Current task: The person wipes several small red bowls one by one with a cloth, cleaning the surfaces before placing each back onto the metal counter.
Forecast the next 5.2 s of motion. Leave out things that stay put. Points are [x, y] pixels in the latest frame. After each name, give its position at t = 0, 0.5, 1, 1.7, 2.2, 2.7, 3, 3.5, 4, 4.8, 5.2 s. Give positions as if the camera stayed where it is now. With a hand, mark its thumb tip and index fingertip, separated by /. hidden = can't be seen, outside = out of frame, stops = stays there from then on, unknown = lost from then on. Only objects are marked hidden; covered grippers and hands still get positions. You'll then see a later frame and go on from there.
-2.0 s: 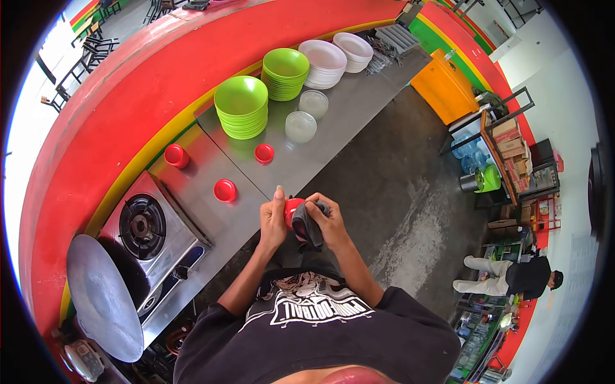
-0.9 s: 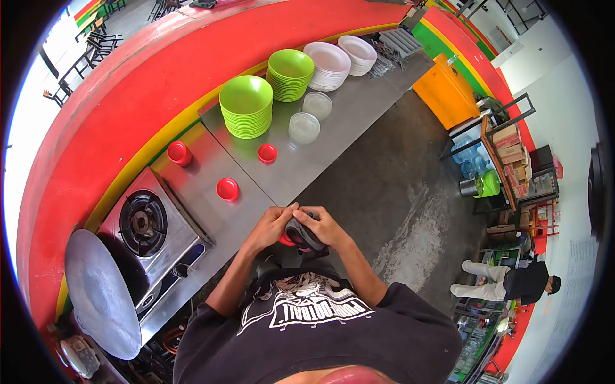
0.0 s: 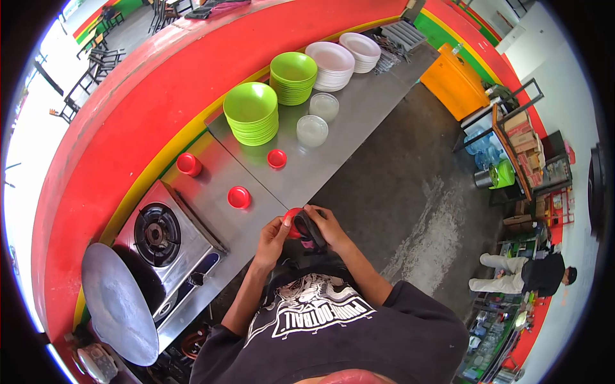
dark grey and pink cloth: [308, 231] [312, 200] [306, 172] [305, 172] [304, 177] [276, 176] [252, 183] [248, 207] [262, 212] [281, 220] [263, 216]
small red bowl: [293, 222] [283, 183] [277, 157] stops
small red bowl: [238, 197] [238, 197] [238, 197] [238, 197] [239, 196] [242, 186] [244, 184] [246, 212] [261, 222] [277, 227] [262, 214]
left hand: [287, 217]/[299, 221] [280, 180]/[282, 183] [285, 162]/[284, 155] [257, 191]/[231, 184] [250, 198]/[231, 185] [235, 188]/[242, 184] [240, 184]/[251, 183] [231, 184]/[235, 208] [242, 194]/[250, 216] [257, 199]/[267, 219] [246, 197]/[269, 197]
right hand: [307, 205]/[300, 215] [305, 183]/[304, 190] [305, 165]/[309, 164] [304, 167]/[306, 164] [302, 165]/[305, 165] [280, 161]/[276, 159] [253, 167]/[252, 165] [242, 185]/[247, 196] [249, 192]/[256, 201] [266, 198]/[272, 208] [258, 222]/[250, 203]

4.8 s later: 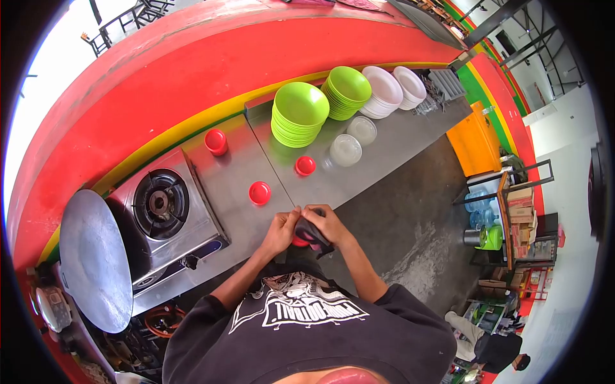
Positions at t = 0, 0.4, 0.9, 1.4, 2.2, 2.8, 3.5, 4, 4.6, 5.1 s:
dark grey and pink cloth: [312, 235] [299, 228] [295, 229] [307, 229] [317, 225] [318, 206] [328, 212] [328, 213] [348, 187] [351, 187]
small red bowl: [300, 238] [288, 222] [286, 213] [279, 211] [308, 206] [309, 207] [317, 198] [308, 174] [305, 163] [305, 162]
left hand: [293, 207]/[294, 228] [282, 201]/[302, 207] [280, 194]/[308, 199] [268, 191]/[293, 198] [301, 209]/[302, 209] [308, 213]/[313, 212] [311, 191]/[323, 192] [312, 182]/[310, 181] [312, 175]/[312, 162] [322, 179]/[313, 160]
right hand: [305, 209]/[307, 221] [291, 231]/[291, 211] [287, 235]/[291, 199] [312, 216]/[310, 186] [332, 191]/[321, 191] [317, 202]/[322, 187] [345, 200]/[345, 197] [323, 193]/[323, 187] [340, 170]/[338, 166] [341, 172]/[338, 168]

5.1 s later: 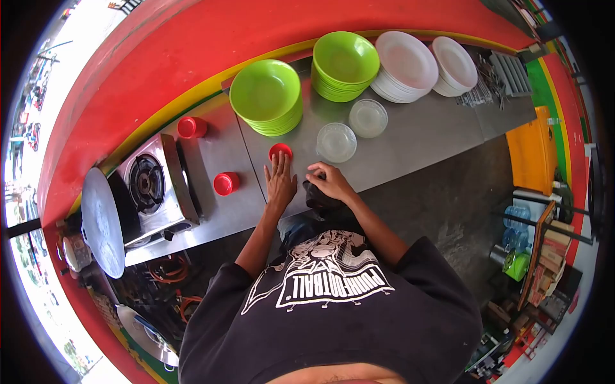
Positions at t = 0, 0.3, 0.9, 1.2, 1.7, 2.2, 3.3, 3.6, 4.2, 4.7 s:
dark grey and pink cloth: [320, 197] [315, 194] [257, 205] [254, 208] [270, 231] [229, 237] [199, 238] [202, 238] [195, 248] [187, 254]
small red bowl: [224, 183] [224, 183] [224, 183] [223, 184] [229, 203] [232, 216] hidden hidden hidden hidden
left hand: [294, 177]/[285, 154] [272, 172]/[252, 154] [230, 192]/[216, 179] [227, 198]/[223, 185] [209, 198]/[224, 202] [213, 213]/[225, 216] [194, 221]/[210, 222] [194, 226]/[193, 211] [173, 236]/[195, 227] [173, 227]/[206, 217]
right hand: [309, 177]/[311, 169] [309, 172]/[310, 169] [256, 181]/[255, 182] [258, 190]/[256, 189] [285, 221]/[268, 214] [218, 231]/[225, 225] [199, 247]/[200, 229] [195, 237]/[200, 229] [198, 240]/[191, 236] [183, 261]/[185, 248]

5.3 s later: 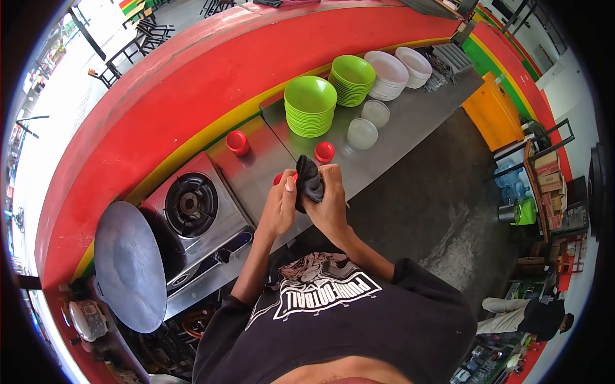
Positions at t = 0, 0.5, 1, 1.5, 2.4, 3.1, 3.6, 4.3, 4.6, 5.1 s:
dark grey and pink cloth: [308, 182] [311, 205] [311, 191] [303, 189] [312, 193] [333, 167] [337, 178] [331, 201] [348, 191] [350, 191]
small red bowl: [295, 179] [299, 190] hidden hidden [299, 209] [303, 167] [312, 186] [309, 218] [326, 197] [329, 196]
left hand: [291, 178]/[302, 178] [299, 185]/[304, 184] [278, 185]/[296, 176] [279, 186]/[306, 177] [285, 193]/[298, 184] [277, 153]/[300, 169] [297, 167]/[314, 194] [312, 188]/[310, 212] [313, 177]/[322, 202] [320, 177]/[332, 196]
right hand: [303, 187]/[317, 175] [308, 207]/[308, 192] [317, 180]/[307, 178] [305, 201]/[309, 181] [314, 192]/[304, 189] [324, 186]/[327, 158] [328, 186]/[325, 182] [326, 209]/[322, 200] [341, 197]/[339, 188] [345, 197]/[342, 189]

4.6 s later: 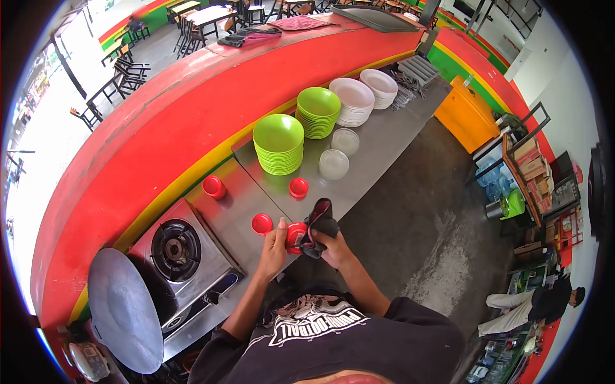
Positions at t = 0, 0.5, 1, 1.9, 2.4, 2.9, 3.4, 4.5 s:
dark grey and pink cloth: [319, 228] [321, 227] [318, 224] [297, 227] [297, 228] [304, 229] [314, 224] [313, 189]
small red bowl: [296, 237] [299, 236] [297, 233] [280, 219] [279, 234] [281, 231] [285, 215] [296, 183]
left hand: [281, 220]/[294, 242] [289, 219]/[303, 235] [281, 218]/[295, 235] [271, 216]/[285, 218] [272, 228]/[284, 233] [269, 226]/[283, 227] [281, 215]/[283, 217] [300, 194]/[302, 184]
right hand: [313, 234]/[310, 226] [317, 234]/[313, 226] [314, 231]/[311, 223] [291, 237]/[298, 214] [287, 235]/[291, 218] [298, 231]/[299, 222] [315, 217]/[316, 216] [311, 185]/[311, 187]

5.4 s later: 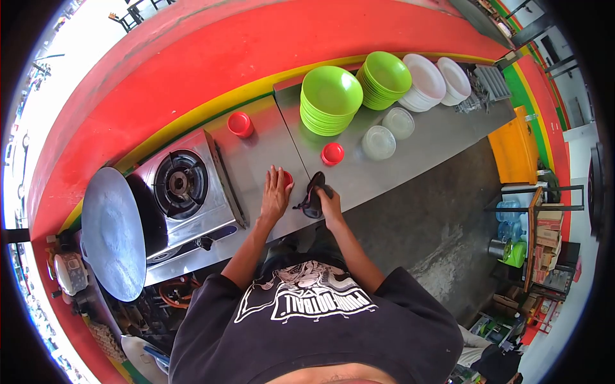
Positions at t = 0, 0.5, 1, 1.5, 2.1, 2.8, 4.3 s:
dark grey and pink cloth: [313, 196] [322, 209] [289, 202] [317, 213] [322, 228] [313, 212] [288, 221]
small red bowl: [284, 180] [276, 180] [275, 196] [296, 218] [301, 237] [293, 224] [271, 225]
left hand: [291, 185]/[280, 168] [273, 176]/[275, 171] [258, 183]/[272, 202] [278, 212]/[291, 229] [296, 222]/[298, 234] [290, 191]/[290, 214] [250, 204]/[272, 228]
right hand: [317, 188]/[315, 190] [330, 200]/[326, 200] [293, 193]/[290, 186] [324, 199]/[315, 192] [333, 212]/[325, 199] [312, 192]/[314, 175] [277, 215]/[277, 194]

